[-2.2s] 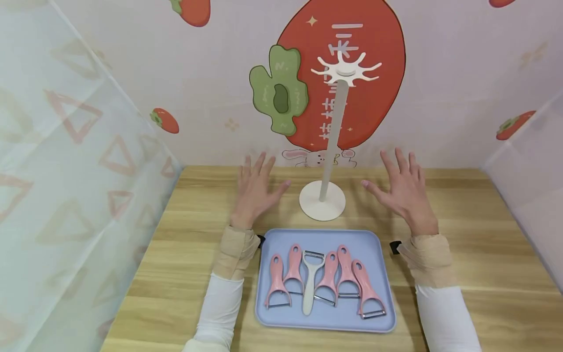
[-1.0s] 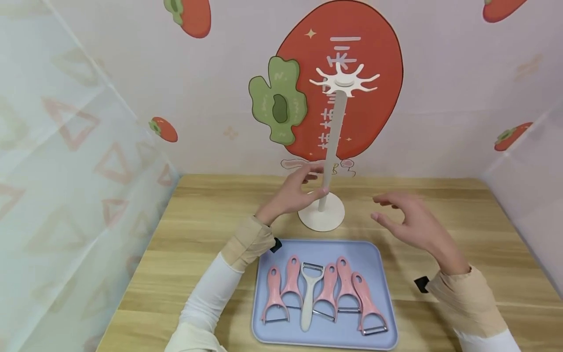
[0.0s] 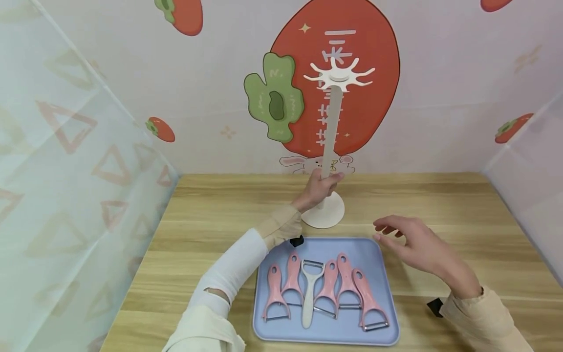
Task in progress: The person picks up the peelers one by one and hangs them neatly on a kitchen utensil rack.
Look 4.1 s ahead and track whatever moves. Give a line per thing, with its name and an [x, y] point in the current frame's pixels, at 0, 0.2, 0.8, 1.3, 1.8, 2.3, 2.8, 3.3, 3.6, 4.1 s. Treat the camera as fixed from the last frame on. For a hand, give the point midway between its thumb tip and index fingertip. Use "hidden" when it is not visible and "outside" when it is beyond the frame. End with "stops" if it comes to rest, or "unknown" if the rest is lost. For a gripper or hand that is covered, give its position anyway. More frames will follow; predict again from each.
pink Y-shaped peeler: [368, 300] [368, 300] [368, 300] [368, 300] [365, 299] [365, 300] [367, 300] [367, 296] [368, 280] [370, 251]
right hand: [370, 234] [367, 239] [360, 267] [357, 283] [355, 290] [355, 300] [358, 301] [359, 298] [361, 282] [360, 246]

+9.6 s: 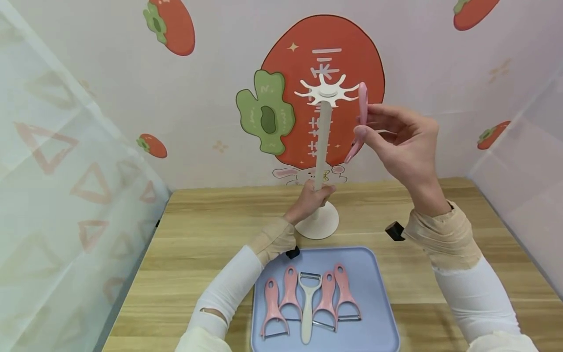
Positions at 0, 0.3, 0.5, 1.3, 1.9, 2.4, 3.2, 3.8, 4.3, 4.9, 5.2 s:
pink Y-shaped peeler: [362, 121] [356, 122] [353, 122] [346, 125] stops
right hand: [360, 119] [354, 120] [351, 120] [343, 123] [342, 124] [344, 129] [346, 165] [345, 206] [338, 230] [330, 254] [331, 262]

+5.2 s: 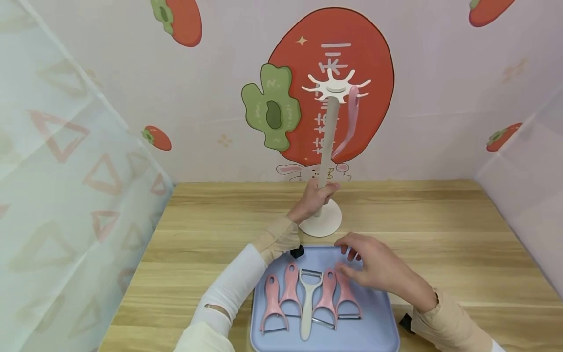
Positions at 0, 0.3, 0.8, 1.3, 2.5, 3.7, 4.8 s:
pink Y-shaped peeler: [346, 292] [346, 292] [345, 292] [345, 292] [349, 290] [357, 275] [369, 232]
right hand: [334, 260] [336, 267] [335, 276] [334, 279] [344, 289] [350, 273] [361, 229]

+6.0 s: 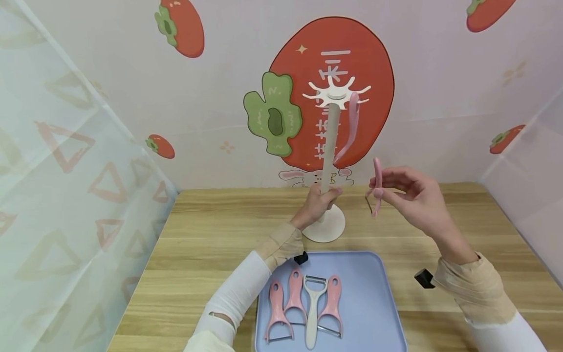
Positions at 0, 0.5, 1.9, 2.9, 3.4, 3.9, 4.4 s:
pink Y-shaped peeler: [377, 187] [376, 172] [382, 137] [377, 116] [373, 111] [366, 114] [364, 115]
right hand: [374, 187] [375, 169] [380, 134] [375, 114] [373, 108] [365, 110] [363, 111]

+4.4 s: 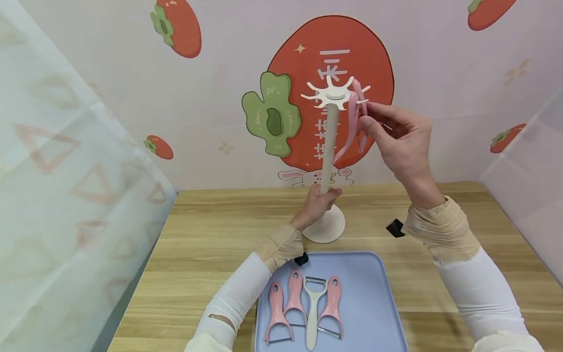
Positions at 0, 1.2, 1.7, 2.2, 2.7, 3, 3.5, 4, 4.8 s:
right hand: [363, 112] [360, 120] [364, 128] [366, 138] [362, 167] [352, 188] [343, 222] [340, 253] [331, 296]

